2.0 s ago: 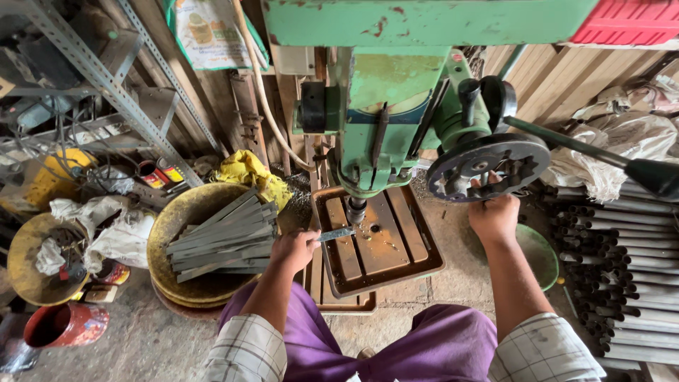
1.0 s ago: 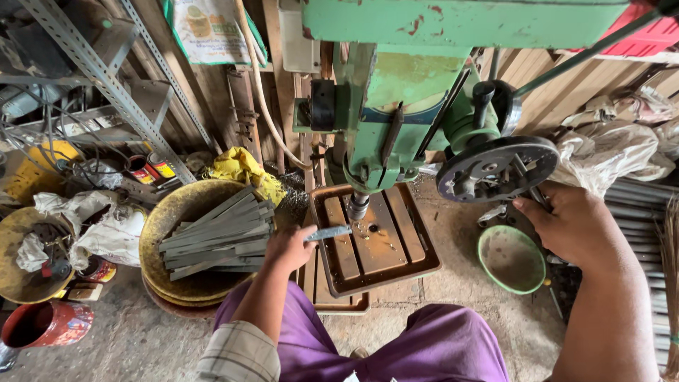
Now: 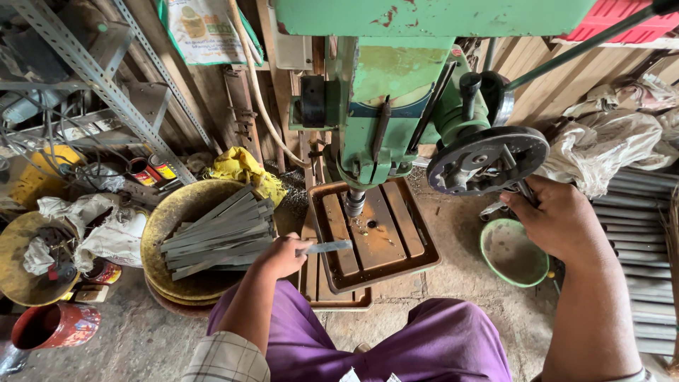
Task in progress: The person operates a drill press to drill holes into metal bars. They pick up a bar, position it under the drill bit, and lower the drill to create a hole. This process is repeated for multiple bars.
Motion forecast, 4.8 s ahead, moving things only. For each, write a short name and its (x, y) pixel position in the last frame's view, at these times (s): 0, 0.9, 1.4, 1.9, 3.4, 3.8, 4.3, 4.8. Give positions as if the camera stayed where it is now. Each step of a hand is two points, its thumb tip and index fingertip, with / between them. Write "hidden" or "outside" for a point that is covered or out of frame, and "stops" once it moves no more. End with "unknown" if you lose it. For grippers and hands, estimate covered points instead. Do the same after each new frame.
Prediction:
flat grey metal bar: (318, 248) (309, 226) (318, 225) (306, 215) (272, 187) (318, 237) (324, 230) (325, 230)
left hand: (302, 257)/(310, 244) (296, 233)/(297, 229) (310, 235)/(309, 237) (299, 225)/(292, 222) (281, 208)/(279, 206) (302, 247)/(303, 235) (304, 237)/(310, 227) (304, 236)/(311, 227)
right hand: (505, 198)/(511, 197) (505, 201)/(508, 190) (524, 196)/(551, 196) (517, 198)/(528, 184) (505, 196)/(518, 184) (502, 196)/(515, 189) (494, 201)/(501, 189) (486, 197)/(489, 179)

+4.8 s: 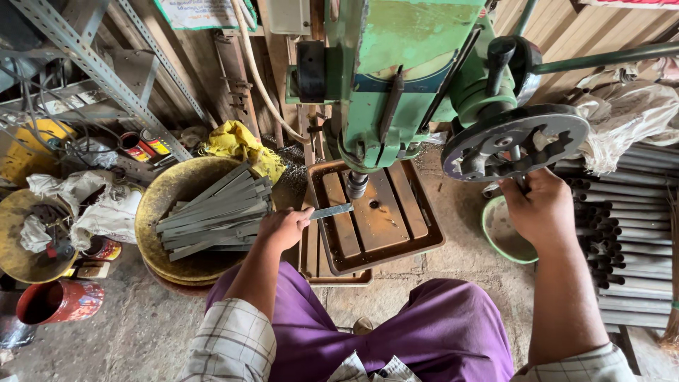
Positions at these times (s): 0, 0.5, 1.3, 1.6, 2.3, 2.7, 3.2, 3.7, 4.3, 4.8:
left hand: (305, 218)/(312, 208) (305, 219)/(313, 208) (314, 222)/(313, 209) (316, 219)/(312, 217) (316, 219)/(314, 215) (322, 216)/(321, 211) (314, 217)/(312, 216) (314, 218)/(312, 216) (315, 219)/(313, 215) (314, 226)/(311, 230)
right hand: (502, 180)/(507, 162) (499, 174)/(505, 171) (494, 170)/(504, 150) (496, 169)/(499, 152) (493, 169)/(501, 149) (501, 168)/(509, 147) (493, 169)/(503, 146) (490, 168)/(496, 144) (491, 173)/(498, 155) (535, 187)/(548, 183)

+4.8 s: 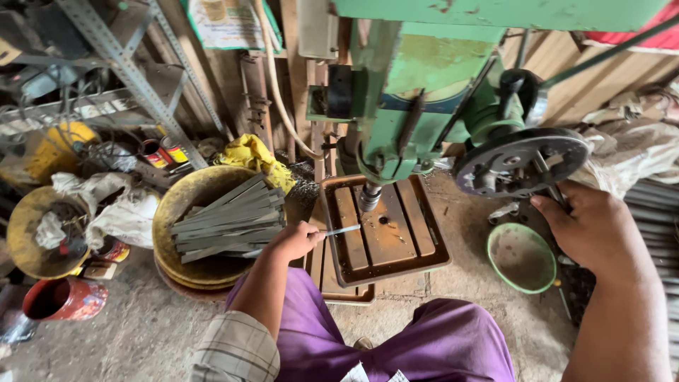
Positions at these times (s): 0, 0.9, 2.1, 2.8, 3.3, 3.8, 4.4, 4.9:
flat grey metal bar: hidden hidden (265, 219) (337, 221) stops
three-spoke drill press feed lever: (534, 95) hidden (549, 90) (526, 91) (532, 92) (529, 99) stops
left hand: (323, 235)/(319, 239) (218, 270)/(218, 268) (244, 231)/(251, 232) (324, 227)/(322, 222) stops
right hand: (533, 200)/(545, 197) (507, 192)/(509, 198) (532, 198)/(538, 190) (516, 198)/(523, 192) (511, 196)/(516, 188) (497, 187)/(504, 176) (494, 182)/(498, 177) (498, 188)/(505, 166)

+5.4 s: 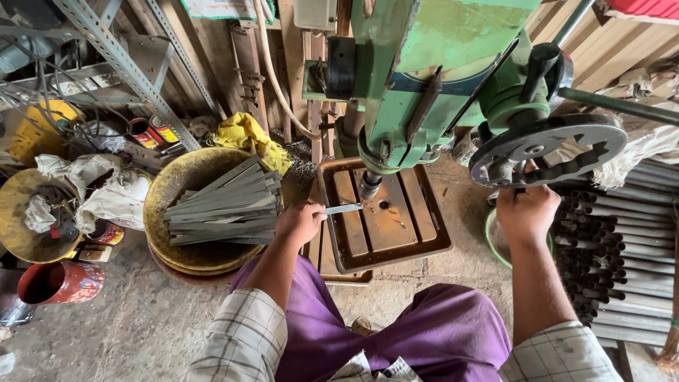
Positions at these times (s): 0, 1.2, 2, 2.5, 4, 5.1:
flat grey metal bar: (337, 209) (338, 210) (340, 210) (337, 220) (349, 230) (335, 208)
three-spoke drill press feed lever: (558, 86) (560, 87) (565, 89) (558, 72) stops
left hand: (324, 215)/(323, 210) (324, 216)/(323, 209) (325, 216)/(324, 210) (323, 221)/(324, 224) (335, 235)/(328, 233) (313, 216)/(321, 208)
right hand: (512, 178)/(516, 161) (513, 183)/(516, 161) (498, 171)/(508, 155) (554, 189)/(568, 190) (569, 184)/(585, 165) (544, 189)/(544, 197)

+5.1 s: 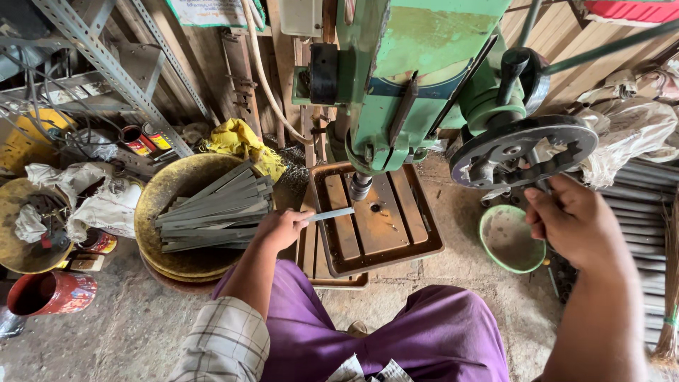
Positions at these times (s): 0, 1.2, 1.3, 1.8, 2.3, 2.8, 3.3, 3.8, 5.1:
three-spoke drill press feed lever: (537, 79) (538, 85) (538, 85) (538, 88) (535, 87) (538, 89) (534, 88) (535, 90) (543, 93)
right hand: (529, 193)/(529, 201) (501, 186)/(500, 176) (503, 186)/(500, 176) (499, 183)/(503, 190) (498, 180)/(499, 173) (498, 177)/(500, 171) (497, 176)/(498, 167) (493, 171)/(498, 160) (480, 169)/(487, 155)

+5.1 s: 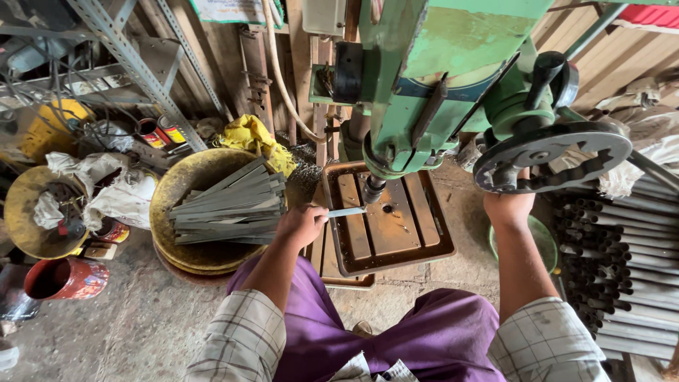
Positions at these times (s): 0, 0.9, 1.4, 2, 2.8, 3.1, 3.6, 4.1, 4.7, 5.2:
flat grey metal bar: (341, 213) (300, 225) hidden hidden hidden hidden hidden hidden hidden hidden
flat grey metal bar: hidden hidden hidden (223, 241) (260, 202) (336, 218) (338, 209) stops
three-spoke drill press feed lever: (563, 95) (542, 70) hidden hidden hidden (559, 80) (557, 77) (557, 84) stops
left hand: (325, 219)/(326, 213) (292, 223)/(294, 225) (194, 282)/(193, 283) (225, 244)/(226, 242) (242, 211)/(250, 200) (320, 223)/(325, 214) (324, 216)/(326, 208) stops
right hand: (495, 171)/(503, 157) (536, 195)/(548, 193) (525, 197)/(526, 200) (554, 207)/(549, 214) (554, 213)/(567, 217) (543, 204)/(558, 197) (532, 201)/(550, 193) (518, 196)/(516, 199) (514, 192)/(511, 198) (514, 185)/(517, 208)

